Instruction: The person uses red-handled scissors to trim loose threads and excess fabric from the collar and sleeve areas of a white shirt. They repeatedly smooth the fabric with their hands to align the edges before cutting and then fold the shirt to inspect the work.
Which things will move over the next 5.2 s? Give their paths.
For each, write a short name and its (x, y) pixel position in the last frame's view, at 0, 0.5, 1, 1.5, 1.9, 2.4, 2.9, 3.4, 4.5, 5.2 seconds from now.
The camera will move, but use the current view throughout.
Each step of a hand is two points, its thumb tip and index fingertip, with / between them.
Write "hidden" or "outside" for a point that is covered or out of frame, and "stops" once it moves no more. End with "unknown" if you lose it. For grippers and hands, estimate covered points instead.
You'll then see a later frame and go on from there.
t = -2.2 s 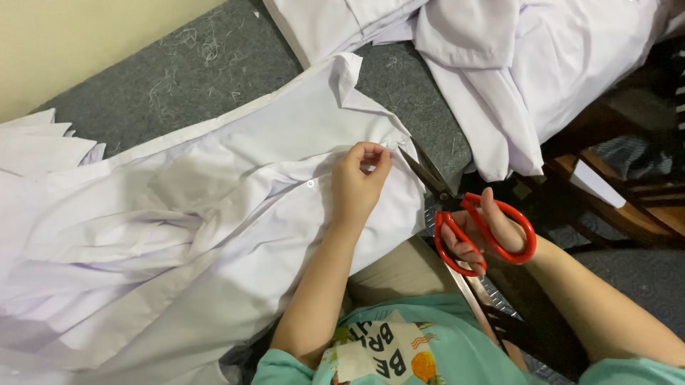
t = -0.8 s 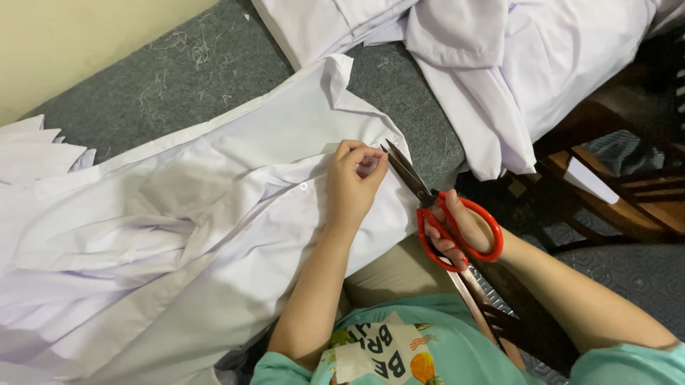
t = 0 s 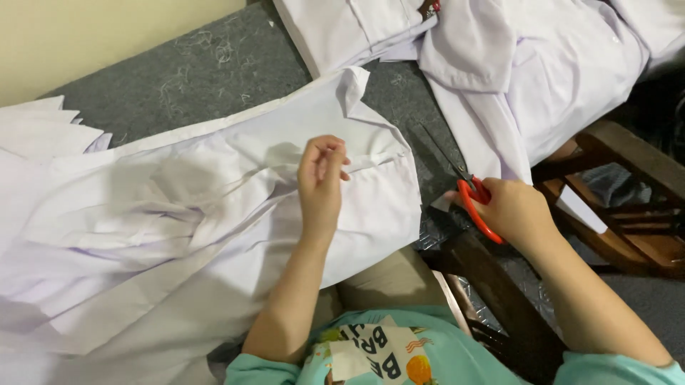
red-handled scissors: (469, 185) (425, 137) (396, 142) stops
white shirt with badge: (209, 214) (209, 214) (209, 214) (172, 217) (187, 231) (204, 230) (214, 225) (196, 230) (177, 256) (195, 241)
left hand: (340, 148)/(340, 149) (191, 64)/(196, 81) (231, 84)/(226, 62) (258, 84)/(326, 124) (301, 142)/(299, 137) (300, 146)/(286, 113) (375, 194)/(367, 160) (369, 210)/(367, 193) outside outside/(28, 353)
right hand: (454, 200)/(487, 207) (432, 151)/(461, 142) (381, 116)/(377, 104) (355, 135)/(346, 138) (385, 187)/(376, 184) (369, 171)/(366, 163) (409, 135)/(411, 132) (329, 94)/(329, 97) (287, 120)/(292, 129) (230, 68)/(222, 53)

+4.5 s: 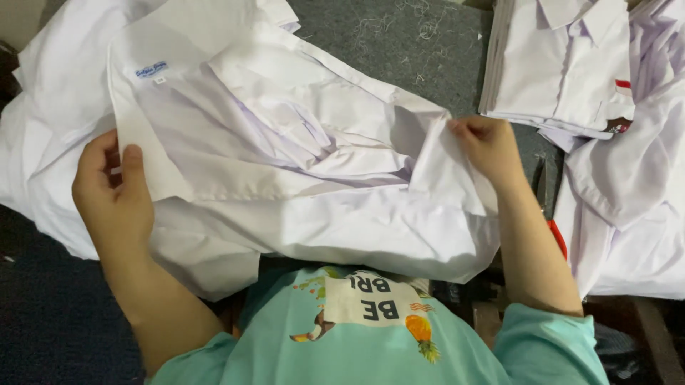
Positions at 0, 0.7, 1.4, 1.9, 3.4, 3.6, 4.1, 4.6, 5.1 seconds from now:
white shirt with badge: (300, 160) (308, 157) (323, 168) (325, 164) (324, 178) (325, 176) (327, 180) (331, 160) (300, 213)
left hand: (129, 151)/(126, 134) (133, 164)/(160, 151) (214, 114)/(201, 106) (154, 16)/(143, 0) (122, 210)/(115, 233) (127, 211)/(121, 213) (152, 27)/outside outside (80, 119)/(146, 102)
right hand: (451, 123)/(445, 132) (470, 61)/(467, 44) (529, 146)/(545, 127) (501, 270)/(496, 275) (443, 314)/(447, 300) (445, 309)/(446, 293) (533, 211)/(541, 200) (548, 127)/(546, 128) (551, 230)/(534, 221)

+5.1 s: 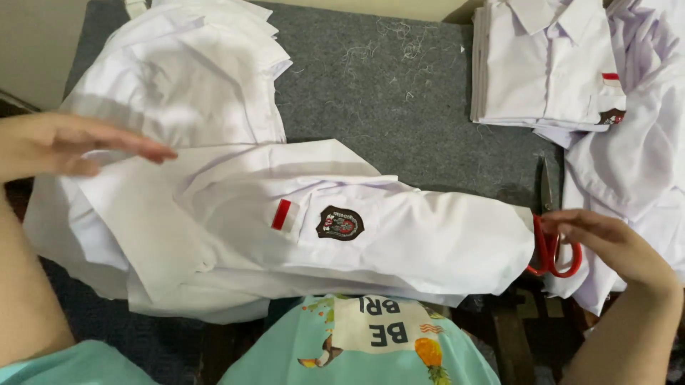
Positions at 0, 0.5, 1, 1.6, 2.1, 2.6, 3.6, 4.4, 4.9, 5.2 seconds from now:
white shirt with badge: (310, 235) (317, 231) (338, 174) (313, 178) (308, 183) (327, 188) (327, 179) (337, 164) (327, 158) (323, 171)
left hand: (110, 171)/(165, 150) (272, 158)/(244, 161) outside/(196, 18) (76, 144)/(59, 119) (160, 251)/(152, 236) (171, 279)/(167, 266) (175, 77)/(170, 71) outside (243, 182)/(239, 106) (213, 234)/(233, 209)
right hand: (562, 229)/(544, 221) (506, 216)/(516, 221) (581, 93)/(592, 96) (513, 208)/(510, 207) (455, 283)/(462, 304) (509, 284)/(510, 284) (507, 114)/(517, 117) (515, 41)/(522, 45) (501, 138)/(504, 132) (495, 198)/(508, 184)

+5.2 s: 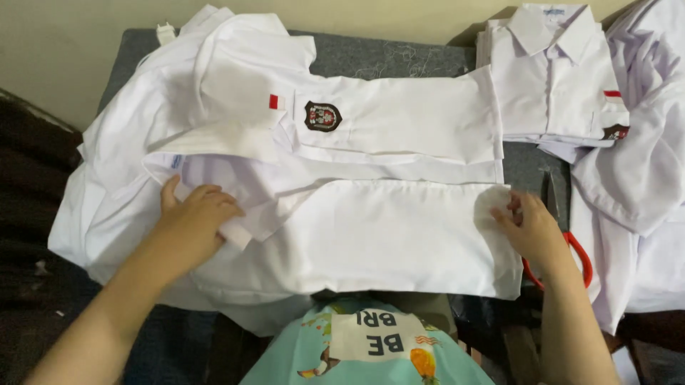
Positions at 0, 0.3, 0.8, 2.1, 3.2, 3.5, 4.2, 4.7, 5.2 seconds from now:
white shirt with badge: (326, 182) (325, 179) (325, 172) (314, 176) (323, 179) (326, 174) (328, 180) stops
left hand: (220, 241)/(240, 217) (200, 160)/(195, 154) (174, 164)/(156, 159) (142, 171)/(173, 140) (185, 175)/(165, 115) (166, 171)/(188, 144) (167, 191)/(185, 173) (180, 185)/(184, 176) (236, 40)/(199, 39)
right hand: (497, 210)/(510, 196) (503, 198)/(512, 195) (509, 189)/(514, 191) (510, 188)/(514, 189) (487, 164)/(490, 150) (484, 150)/(475, 144) (508, 174)/(503, 169) (494, 181)/(495, 173) (482, 66)/(506, 89)

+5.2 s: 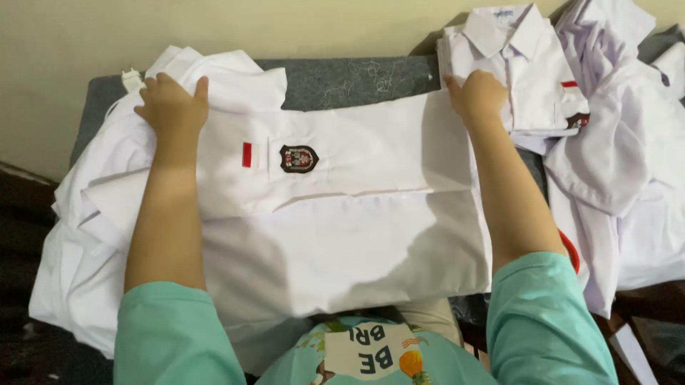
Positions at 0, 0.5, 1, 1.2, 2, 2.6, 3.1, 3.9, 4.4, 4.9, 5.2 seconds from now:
white shirt with badge: (316, 203) (310, 201) (305, 203) (305, 207) (299, 210) (302, 211) (303, 207) (311, 208) (304, 205) stops
left hand: (203, 78)/(166, 82) (187, 88)/(177, 92) (244, 95)/(219, 71) (325, 205)/(324, 172) (282, 211)/(303, 186) (262, 221)/(262, 187) (228, 207)/(201, 174) (218, 96)/(185, 91) (176, 68)/(173, 79) (176, 66)/(171, 81) (199, 70)/(172, 60)
right hand: (446, 73)/(473, 92) (446, 92)/(465, 96) (432, 94)/(448, 88) (361, 195)/(364, 172) (410, 193)/(403, 176) (487, 181)/(477, 167) (473, 173)/(485, 175) (456, 92)/(469, 85) (453, 90)/(461, 92) (457, 87)/(464, 91) (449, 92)/(459, 82)

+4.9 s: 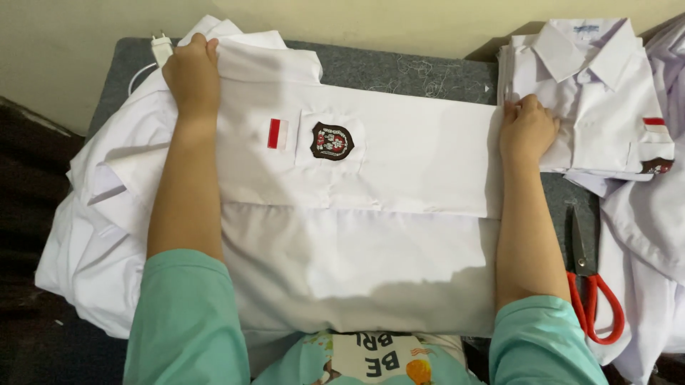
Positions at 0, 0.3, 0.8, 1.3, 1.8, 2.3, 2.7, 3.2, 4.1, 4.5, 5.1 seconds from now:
left hand: (211, 40)/(204, 56) (236, 50)/(208, 35) (325, 183)/(328, 159) (334, 207)/(314, 147) (327, 183)/(308, 136) (328, 186)/(309, 136) (319, 161)/(312, 138) (309, 166)/(290, 125) (313, 164)/(307, 131) (318, 169)/(308, 131) (309, 147)/(312, 147)
right hand: (513, 104)/(521, 110) (506, 110)/(519, 101) (365, 187)/(357, 178) (328, 176)/(324, 172) (328, 165)/(327, 163) (317, 178)/(322, 156) (421, 83)/(431, 87) (321, 138)/(314, 131) (323, 140)/(325, 136) (314, 151)/(312, 144) (493, 185)/(501, 179)

